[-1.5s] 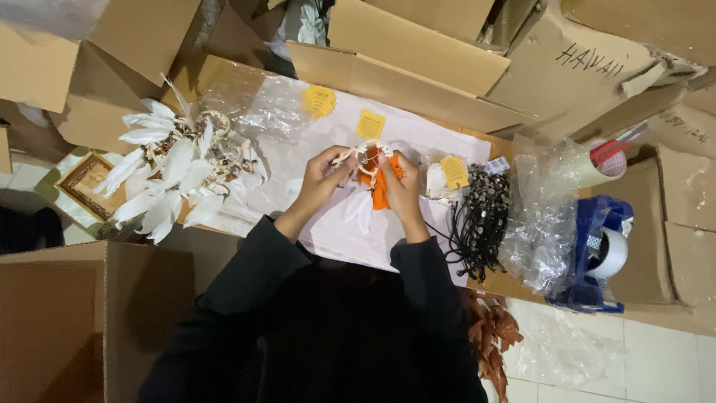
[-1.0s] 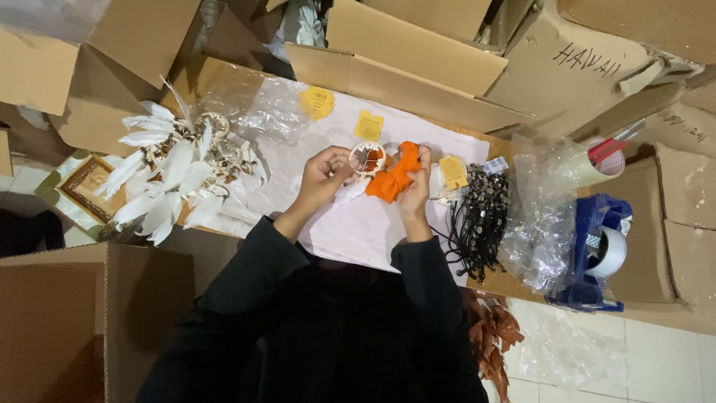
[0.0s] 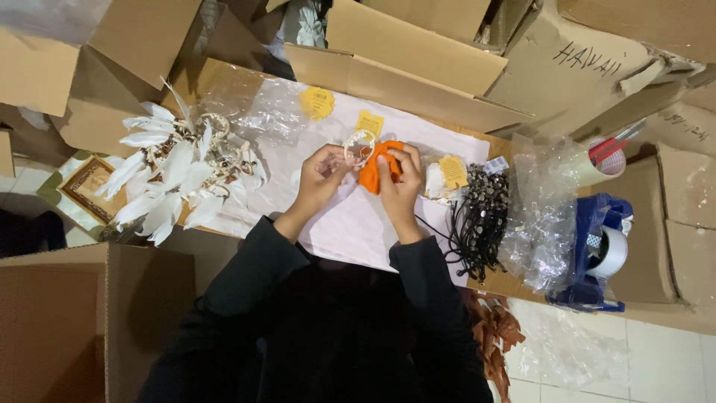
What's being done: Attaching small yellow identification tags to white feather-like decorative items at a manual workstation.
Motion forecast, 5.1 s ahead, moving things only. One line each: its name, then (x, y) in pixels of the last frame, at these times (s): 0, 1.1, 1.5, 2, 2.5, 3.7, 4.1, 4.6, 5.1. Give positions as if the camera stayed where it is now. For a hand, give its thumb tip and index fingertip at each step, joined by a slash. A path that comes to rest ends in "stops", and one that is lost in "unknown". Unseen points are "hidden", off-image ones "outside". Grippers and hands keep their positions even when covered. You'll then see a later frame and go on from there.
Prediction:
small white feathered dreamcatcher: (359, 151) (360, 172) (347, 159) (350, 161) (362, 165) (326, 157) (330, 155) (343, 167) (328, 182)
orange cloth: (381, 166) (361, 195) (407, 169) (374, 139) (384, 142) stops
small yellow tag: hidden hidden hidden hidden hidden hidden (316, 105) (338, 101) (342, 144)
left hand: (352, 161)/(352, 156) (354, 166)/(351, 163) (331, 149)/(330, 152) (331, 151)/(331, 152) (340, 162)/(340, 168) (296, 144)/(303, 151) (300, 141)/(306, 148) (325, 165)/(327, 162) (227, 184)/(224, 177)
right hand: (381, 157)/(386, 155) (351, 174)/(363, 193) (418, 165)/(424, 155) (377, 161)/(378, 141) (363, 175)/(359, 164) (307, 119)/(306, 97) (318, 111)/(313, 108) (341, 93)/(343, 99) (346, 100)/(344, 96)

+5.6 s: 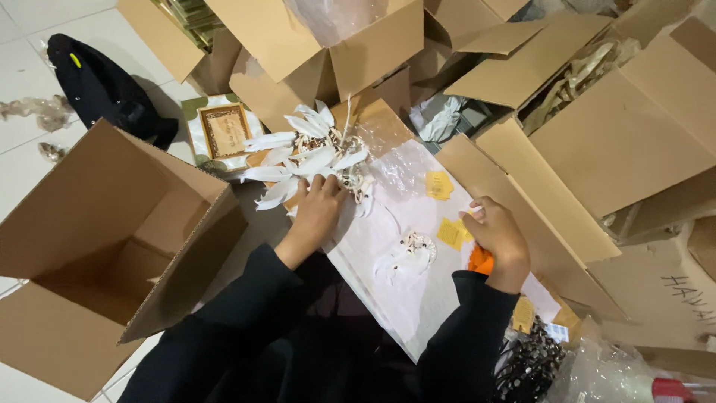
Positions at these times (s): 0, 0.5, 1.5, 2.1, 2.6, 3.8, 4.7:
thin brown tie string: hidden hidden (421, 228) (422, 239) (425, 277) (430, 325) (436, 354)
left hand: (337, 203)/(342, 200) (353, 200)/(357, 197) (417, 236)/(412, 252) (402, 245)/(404, 254) (415, 261)/(416, 267) (415, 314)/(395, 320) (412, 337)/(420, 334)
right hand: (461, 216)/(471, 209) (467, 214)/(475, 205) (435, 223)/(437, 223) (431, 244)/(434, 240) (425, 304)/(432, 299) (446, 344)/(481, 337) (447, 369)/(468, 377)

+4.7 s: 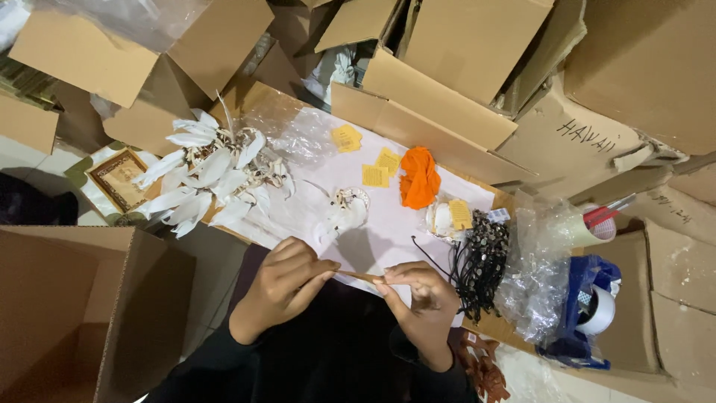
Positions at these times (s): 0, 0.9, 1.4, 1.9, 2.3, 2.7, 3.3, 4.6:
thin brown tie string: (358, 275) (373, 199) (393, 181) (396, 180) (389, 180) stops
left hand: (328, 271)/(336, 266) (350, 222)/(363, 210) (388, 188)/(397, 181) (383, 182)/(387, 187) stops
right hand: (377, 283)/(392, 280) (385, 196)/(388, 186) (391, 183)/(396, 179) (411, 180)/(409, 176) (393, 182)/(393, 176) (398, 180)/(396, 176) (391, 182)/(390, 180) (390, 184)/(393, 176)

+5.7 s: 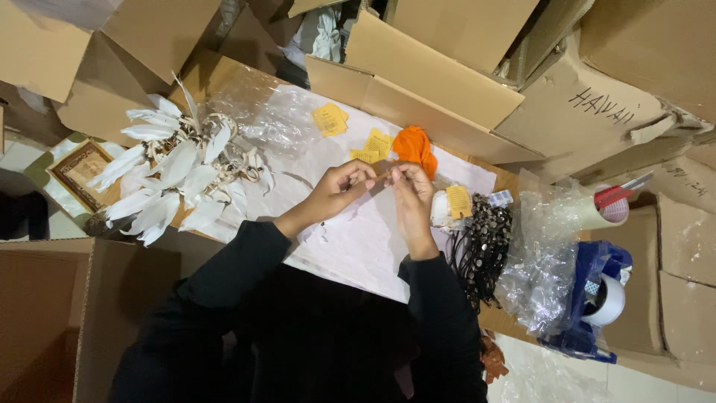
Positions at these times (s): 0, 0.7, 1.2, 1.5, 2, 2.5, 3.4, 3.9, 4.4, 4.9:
small yellow tag: (364, 157) (364, 157) (364, 157) (364, 157) (376, 164) (370, 155) (385, 174) (373, 181) (369, 176) (366, 179)
thin brown tie string: (383, 177) (388, 174) (408, 173) (410, 174) (406, 174) (394, 175) (391, 180) (382, 170) (384, 172) (377, 175)
left hand: (371, 185)/(376, 177) (371, 185)/(376, 183) (366, 186)/(375, 174) (361, 179)/(363, 155) (363, 177)/(366, 164) (347, 148)/(353, 152) (368, 176)/(369, 182) (373, 181)/(373, 165) (368, 175)/(364, 158) (370, 177)/(371, 168)
right hand: (395, 171)/(396, 169) (410, 165)/(412, 164) (422, 162)/(426, 161) (419, 161)/(422, 161) (415, 162)/(419, 161) (399, 165)/(403, 162) (392, 169)/(395, 163) (376, 178)/(377, 171) (389, 172)/(390, 165) (377, 175)/(382, 174)

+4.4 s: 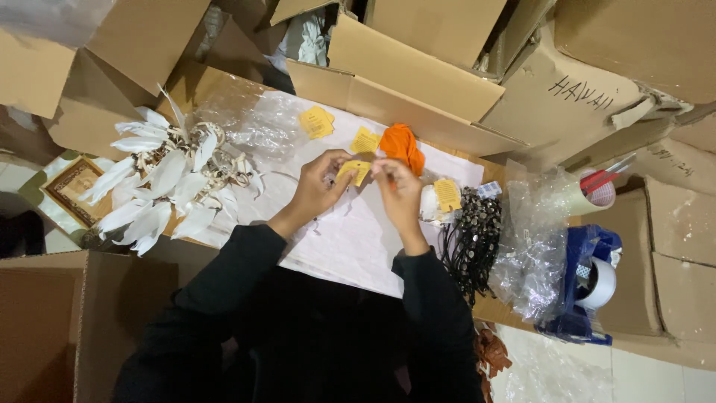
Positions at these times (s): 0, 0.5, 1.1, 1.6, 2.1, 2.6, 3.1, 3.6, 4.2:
small yellow tag: (354, 172) (351, 176) (357, 178) (352, 181) (348, 187) (343, 184) (344, 193) (345, 195) (369, 198)
thin brown tie string: (371, 169) (364, 172) (362, 173) (360, 173) (357, 169) (344, 163) (346, 173) (349, 180) (356, 170)
left hand: (355, 172)/(350, 156) (357, 175)/(358, 165) (363, 182)/(365, 170) (352, 174)/(358, 164) (349, 169)/(344, 161) (343, 160)/(333, 155) (350, 168)/(340, 162) (343, 160)/(332, 157) (341, 166)/(344, 152)
right hand: (376, 169)/(377, 162) (364, 172)/(369, 171) (367, 174)/(369, 166) (361, 176)/(360, 166) (364, 172)/(361, 169) (355, 178)/(359, 172) (361, 182)/(351, 171) (358, 183)/(347, 181) (366, 174)/(366, 165)

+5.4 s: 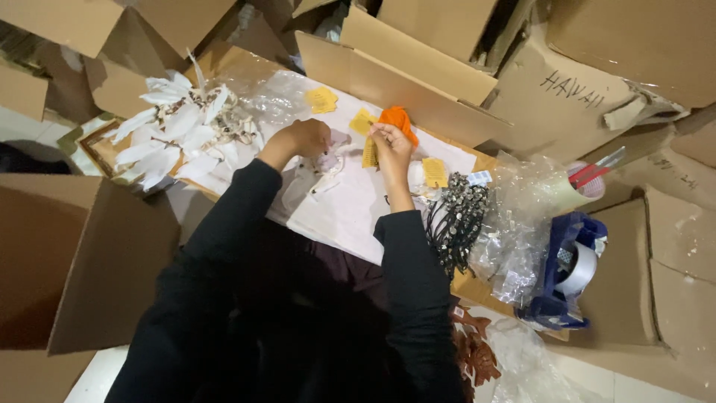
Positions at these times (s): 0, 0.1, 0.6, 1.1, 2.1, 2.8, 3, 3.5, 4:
small white feathered dreamcatcher: (331, 165) (334, 159) (344, 139) (349, 120) (350, 129) (347, 133) stops
left hand: (328, 146)/(327, 149) (323, 141)/(326, 141) (327, 127)/(330, 118) (343, 117)/(344, 112) (351, 134)/(349, 126) (342, 124)/(345, 136) (351, 125)/(359, 123) (352, 135)/(360, 127) (352, 126)/(360, 118)
right hand: (373, 131)/(375, 124) (374, 128)/(377, 122) (382, 130)/(384, 122) (384, 132)/(387, 127) (365, 131)/(370, 121) (365, 134)/(368, 124) (361, 133)/(363, 123) (361, 137)/(365, 131) (352, 128)/(357, 123)

